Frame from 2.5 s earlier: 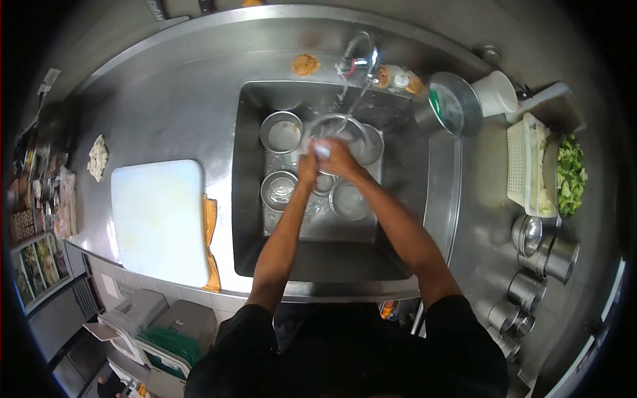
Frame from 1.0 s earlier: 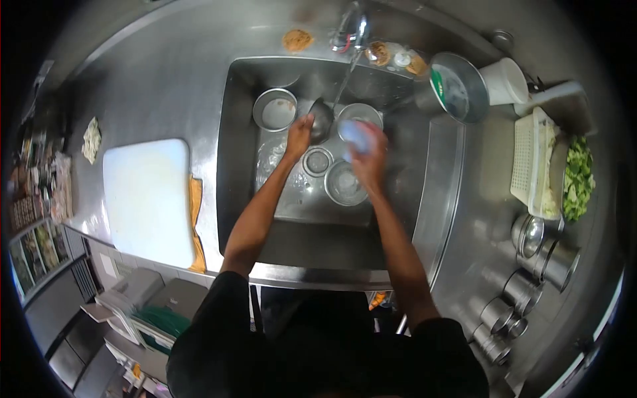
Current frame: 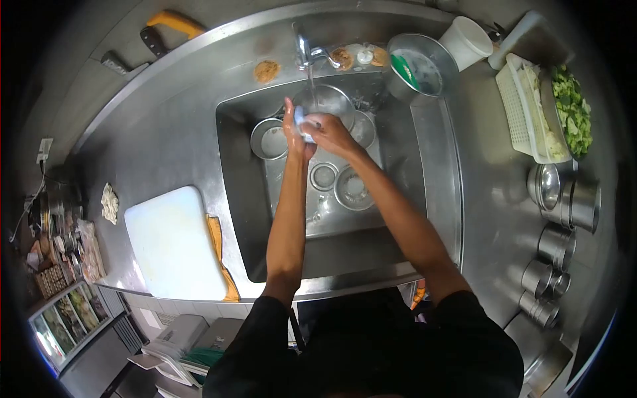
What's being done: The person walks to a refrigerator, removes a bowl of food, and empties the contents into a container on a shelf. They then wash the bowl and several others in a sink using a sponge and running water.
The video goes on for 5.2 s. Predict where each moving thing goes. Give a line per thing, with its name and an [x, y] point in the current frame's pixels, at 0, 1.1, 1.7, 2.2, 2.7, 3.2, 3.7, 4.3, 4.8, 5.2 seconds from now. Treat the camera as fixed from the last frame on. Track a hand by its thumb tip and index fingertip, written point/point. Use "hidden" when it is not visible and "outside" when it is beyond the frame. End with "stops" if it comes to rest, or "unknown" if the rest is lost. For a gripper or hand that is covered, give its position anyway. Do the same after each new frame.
blue sponge: [303, 123] [334, 126] [379, 205] [373, 130] [357, 126] [339, 121] [321, 117] [372, 112] [332, 145] [320, 149]
small steel pot: [270, 138] [270, 138] [270, 138] [315, 134] [326, 121] [318, 127] [301, 113] [317, 142] [325, 146] [311, 137]
steel bowl: [326, 107] [338, 104] [295, 211] stops
left hand: [293, 101]/[308, 97] [328, 95]/[328, 85] [298, 162]/[287, 159] [298, 111]/[299, 124] [278, 117]/[298, 108] [285, 122]/[299, 118] [282, 106]/[292, 117] [273, 129]/[289, 131] [297, 142]/[287, 136] [303, 147]/[274, 130]
right hand: [307, 119]/[311, 117] [332, 128]/[335, 116] [387, 188]/[373, 186] [359, 129]/[366, 115] [354, 118]/[338, 111] [350, 114]/[348, 114] [304, 138]/[296, 118] [335, 121]/[334, 119] [310, 160]/[305, 158] [305, 157]/[305, 155]

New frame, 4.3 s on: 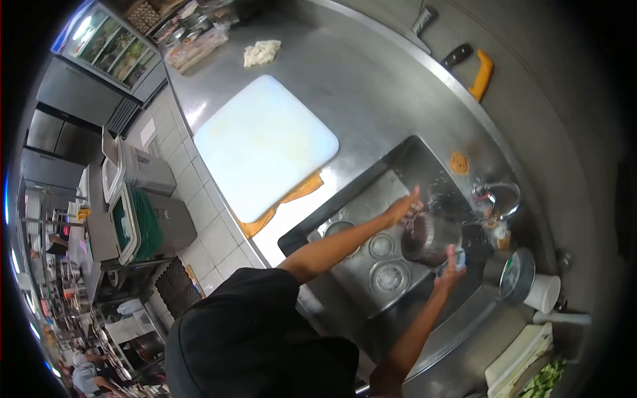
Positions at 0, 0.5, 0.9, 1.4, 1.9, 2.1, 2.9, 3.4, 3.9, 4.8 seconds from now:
blue sponge: [460, 260] [419, 244] [413, 236] [404, 227] [456, 241] [476, 262] [511, 278] stops
small steel pot: [431, 240] [433, 249] [435, 235] [443, 224] [437, 217] [433, 223] [450, 244] [433, 233] [461, 228] [406, 246]
left hand: [426, 199]/[424, 210] [430, 228]/[421, 211] [426, 233]/[429, 203] [435, 215]/[439, 188] [422, 193]/[430, 211] [439, 192]/[448, 209] [446, 234]/[451, 232] [402, 207]/[409, 198] [454, 200]/[451, 214] [445, 242]/[437, 244]
right hand: [454, 245]/[451, 241] [413, 241]/[412, 235] [413, 235]/[411, 233] [414, 236]/[427, 224] [465, 230]/[459, 229] [492, 252]/[494, 256] [452, 247]/[467, 228] [421, 246]/[423, 248] [478, 255]/[473, 244] [459, 238]/[465, 236]

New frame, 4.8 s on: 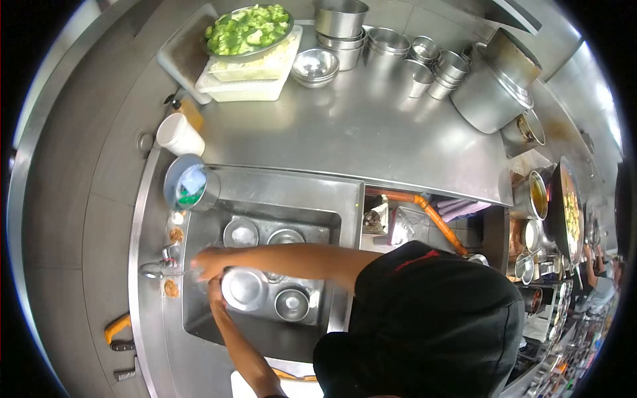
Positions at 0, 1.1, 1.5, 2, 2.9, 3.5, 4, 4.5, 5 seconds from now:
steel bowl: [291, 304] [292, 305] [223, 260] [199, 273] [248, 358] [251, 354] [253, 363] outside outside
steel bowl: [241, 234] [241, 234] [241, 234] [242, 260] [225, 259] [213, 275] [210, 273] [217, 267] [203, 237]
left hand: [217, 266]/[224, 266] [293, 306]/[295, 313] [218, 270]/[207, 267] [200, 290]/[188, 277] [253, 375]/[242, 372] [255, 372]/[243, 368] [261, 377]/[247, 374] outside outside
right hand: [200, 280]/[198, 266] [328, 100]/[325, 103] [250, 231]/[248, 216] [241, 251]/[244, 246] [231, 242]/[225, 232] [200, 271]/[202, 267] [192, 273]/[192, 269] [213, 247]/[210, 240] [218, 247]/[214, 246]

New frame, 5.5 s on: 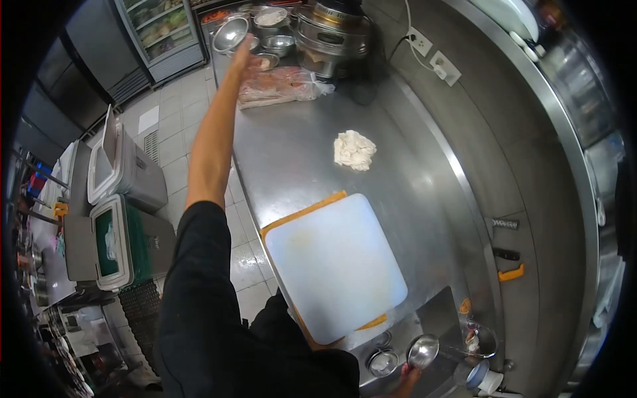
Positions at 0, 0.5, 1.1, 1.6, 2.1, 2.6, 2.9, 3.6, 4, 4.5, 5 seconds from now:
steel bowl: [423, 350] [441, 337] [455, 359] [453, 363] [420, 367] [411, 374] [413, 372] [407, 370] [408, 371] [413, 372] [415, 364]
steel bowl: [382, 362] [382, 362] [382, 362] [384, 353] [416, 331] [419, 334] [428, 340] [433, 339] [421, 335] [434, 333] [443, 351]
left hand: [250, 39]/[249, 49] [298, 222]/[295, 213] [468, 345]/[466, 353] [459, 358]/[449, 352] [414, 356]/[405, 360] [401, 365]/[394, 366] [402, 364]/[396, 363] [398, 361]/[390, 363] [402, 362]/[396, 360] [407, 366]/[405, 357] [418, 348]/[414, 348]
right hand: [415, 361]/[413, 357] [424, 348]/[434, 346] [455, 368]/[461, 369] [377, 360]/[379, 364] [415, 340]/[419, 343] [425, 340]/[431, 336] [432, 346]/[436, 343] [433, 340]/[431, 338] [416, 348]/[422, 349] [439, 333]/[440, 328] [437, 359]/[439, 359]

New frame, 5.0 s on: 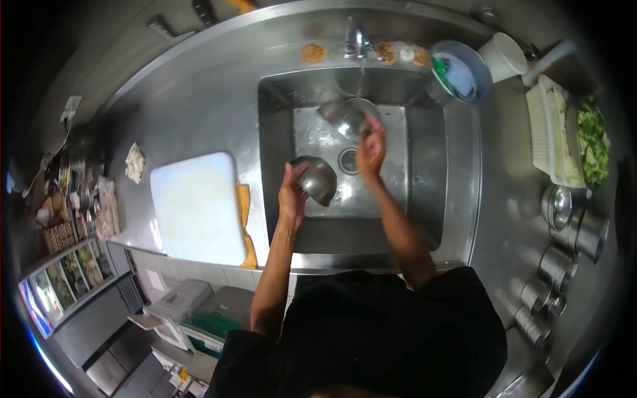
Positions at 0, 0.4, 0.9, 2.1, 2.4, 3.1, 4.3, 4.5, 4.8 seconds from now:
steel bowl: [343, 118] [302, 175] [287, 190] [295, 180] [312, 172] hidden hidden hidden hidden
steel bowl: [363, 110] [363, 110] [361, 107] [352, 117] [359, 116] [293, 174] [279, 209] [281, 203] [296, 192]
steel bowl: hidden hidden hidden hidden [346, 124] [346, 124] [363, 103] [345, 107] [378, 103]
left hand: [294, 165]/[307, 163] [282, 175]/[293, 175] [268, 189]/[283, 194] [288, 182]/[280, 170] [298, 163]/[300, 152] [286, 195]/[279, 191] [250, 208]/[258, 202] [253, 200]/[261, 196] [278, 180]/[282, 175]
right hand: [357, 131]/[363, 127] [370, 138]/[383, 133] [381, 115]/[386, 110] [367, 129]/[377, 121] [371, 137]/[376, 128] [364, 136]/[376, 132] [353, 98]/[342, 97] [364, 109]/[368, 109] [391, 119]/[393, 117]

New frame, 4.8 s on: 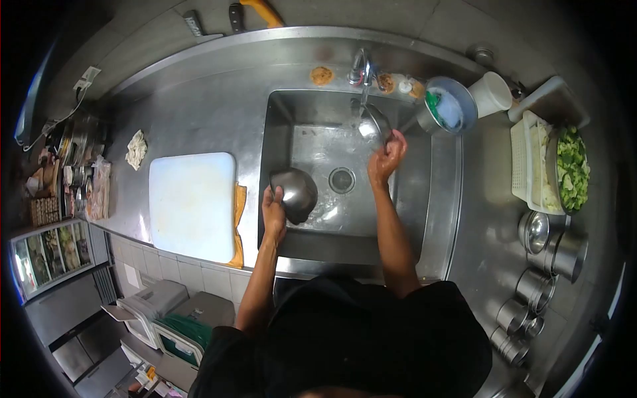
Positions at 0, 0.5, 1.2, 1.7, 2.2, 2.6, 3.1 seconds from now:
steel bowl: hidden hidden [238, 249] [157, 290] [134, 227] [130, 213] [110, 215]
steel bowl: [374, 126] [310, 179] hidden hidden hidden hidden hidden
left hand: [277, 184]/[281, 180] [281, 175]/[288, 173] [205, 251]/[221, 242] [146, 294]/[149, 286] [143, 246]/[139, 237] [79, 204]/[78, 202] [85, 178]/[87, 176]
right hand: [384, 141]/[386, 140] [316, 225]/[329, 219] [358, 78]/[346, 82] [190, 199]/[203, 193] [127, 214]/[140, 207] [130, 212]/[133, 199] [108, 225]/[112, 216]

